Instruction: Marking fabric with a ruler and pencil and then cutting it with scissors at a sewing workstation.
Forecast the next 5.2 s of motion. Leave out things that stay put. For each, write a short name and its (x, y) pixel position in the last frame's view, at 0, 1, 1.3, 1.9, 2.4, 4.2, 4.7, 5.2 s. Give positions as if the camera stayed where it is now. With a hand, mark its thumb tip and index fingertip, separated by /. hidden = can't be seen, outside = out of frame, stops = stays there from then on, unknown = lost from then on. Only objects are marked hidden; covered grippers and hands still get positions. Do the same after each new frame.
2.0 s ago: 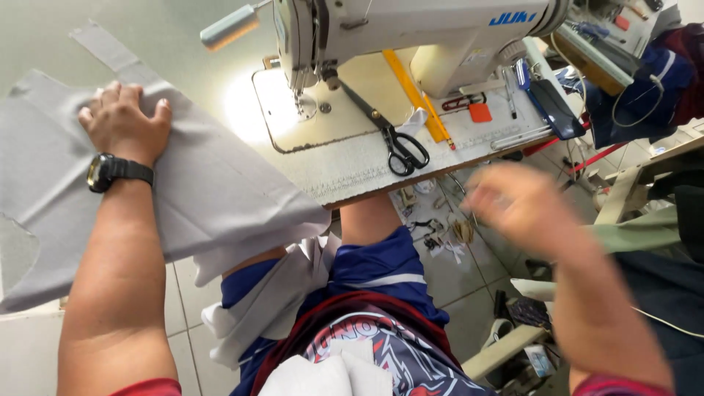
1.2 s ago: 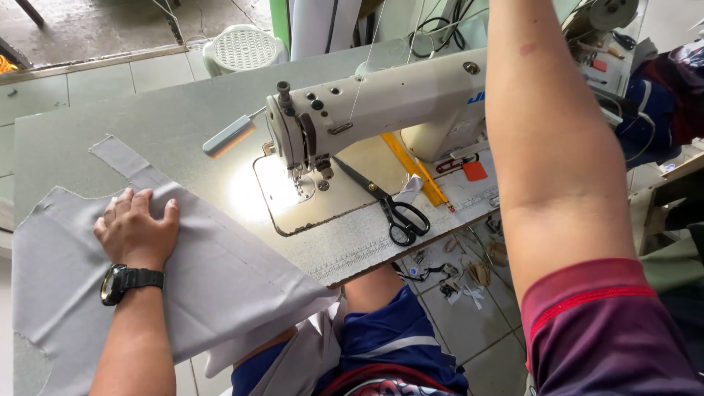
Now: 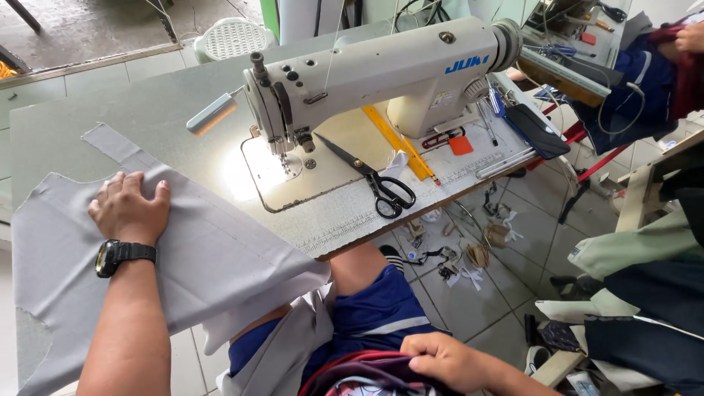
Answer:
right hand: (410, 363)/(416, 370) (440, 285)/(441, 293) (420, 276)/(420, 265) (420, 253)/(422, 258) (428, 260)/(429, 265) outside unknown

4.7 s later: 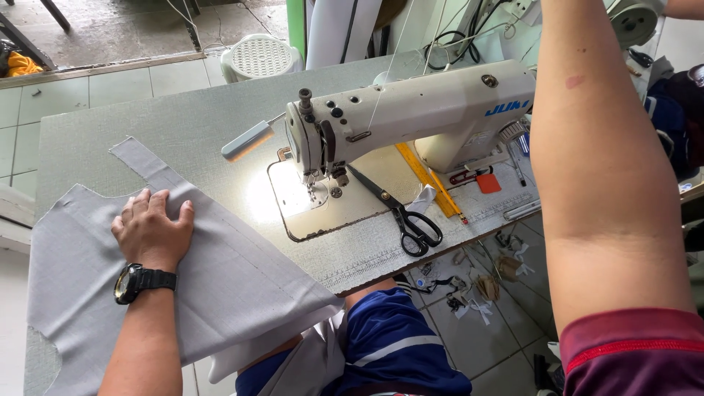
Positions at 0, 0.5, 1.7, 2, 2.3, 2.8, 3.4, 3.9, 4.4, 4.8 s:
large grey fabric panel: (184, 280) (184, 280) (184, 280) (184, 280) (184, 280) (184, 280) (184, 280) (184, 280) (184, 280) (173, 269)
small grey fabric scrap: (424, 198) (424, 198) (424, 198) (424, 198) (424, 198) (424, 198) (424, 198) (424, 198) (416, 204) (504, 226)
left hand: (187, 206)/(166, 194) (185, 205)/(164, 194) (179, 198)/(158, 188) (177, 198)/(155, 188) (176, 199)/(154, 187) (177, 196)/(156, 183) (178, 198)/(158, 185) (177, 203)/(156, 190) (176, 198)/(159, 185) (174, 188)/(156, 175)

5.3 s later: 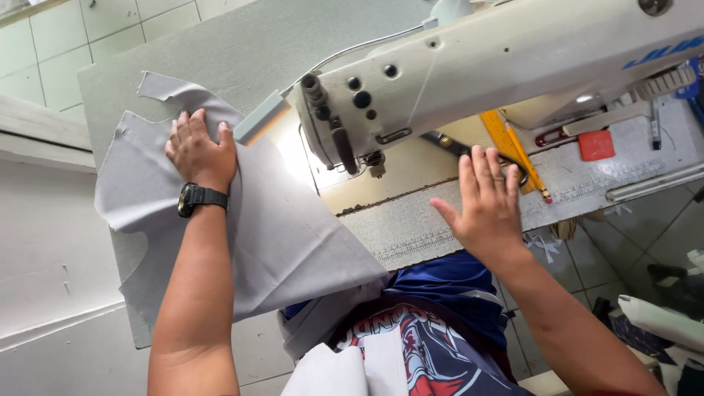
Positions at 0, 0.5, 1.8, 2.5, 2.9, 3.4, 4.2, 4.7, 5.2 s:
large grey fabric panel: (240, 215) (234, 212) (431, 208) (409, 216) (404, 208) (380, 187) (396, 194) (395, 201) (380, 199)
left hand: (223, 128)/(202, 112) (220, 133)/(221, 93) (216, 307)/(197, 318) (269, 304)/(257, 283) (335, 215)/(324, 183) (312, 157)/(290, 124) (261, 280)/(254, 270) (246, 280)/(249, 276) (248, 293)/(246, 288)
right hand: (423, 209)/(452, 162) (362, 237)/(376, 219) (564, 248)/(548, 229) (365, 253)/(380, 197) (387, 219)/(401, 174) (380, 146)/(367, 117) (479, 247)/(520, 228) (617, 238)/(621, 236) unknown

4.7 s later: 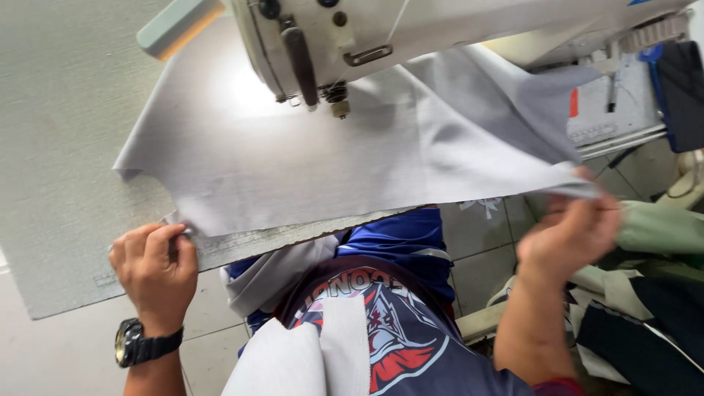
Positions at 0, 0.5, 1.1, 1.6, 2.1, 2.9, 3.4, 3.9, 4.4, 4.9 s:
large grey fabric panel: (357, 148) (330, 150) (297, 143) (291, 136) (296, 136) (293, 138) (293, 142) (294, 138) (297, 128) (297, 128)
left hand: (177, 235)/(181, 231) (180, 251)/(176, 245) (174, 250)/(173, 247) (170, 240)/(171, 236) (174, 228)/(169, 230) (165, 237)/(169, 240) (178, 247)/(174, 239) (167, 234)/(167, 238) (172, 210)/(172, 206) (166, 210)/(166, 212)

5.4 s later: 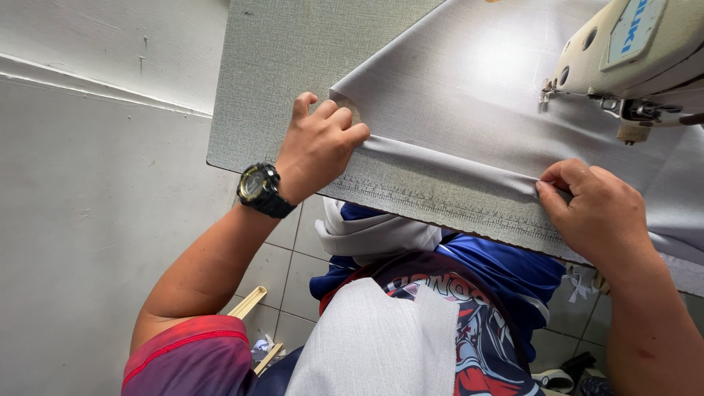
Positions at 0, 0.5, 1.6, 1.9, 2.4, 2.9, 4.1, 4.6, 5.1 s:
large grey fabric panel: (519, 123) (548, 152) (570, 212) (576, 205) (591, 198) (591, 198) (592, 196) stops
left hand: (346, 130)/(354, 142) (409, 135)/(368, 129) (490, 217)/(510, 159) (495, 208)/(521, 149) (506, 194)/(530, 131) (509, 205)/(516, 160) (526, 107)/(544, 81) (515, 147)/(535, 118) (525, 98)/(535, 69)
right hand: (545, 187)/(545, 189) (524, 224)/(522, 212) (558, 237)/(598, 208) (567, 185)/(593, 172) (519, 170)/(536, 149) (512, 173)/(531, 148) (508, 175)/(527, 147) (508, 172)/(527, 145) (513, 166)/(529, 137)

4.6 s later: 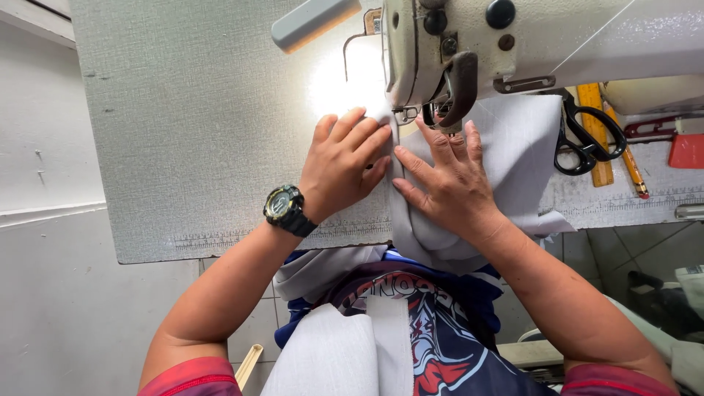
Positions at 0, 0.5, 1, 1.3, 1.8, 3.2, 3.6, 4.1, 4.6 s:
large grey fabric panel: (468, 178) (470, 175) (467, 164) (463, 163) (464, 161) (465, 165) (466, 164) (465, 175) (472, 172)
left hand: (389, 156)/(391, 128) (381, 111)/(379, 83) (385, 88)/(380, 51) (387, 82)/(379, 44) (385, 77)/(375, 42) (392, 158)/(395, 128) stops
right hand: (394, 179)/(400, 151) (395, 172)/(398, 143) (394, 153)/(397, 121) (393, 146)/(397, 115) (395, 146)/(398, 114) (398, 147)/(392, 117) (401, 146)/(394, 117) (520, 150)/(519, 132) (675, 148)/outside

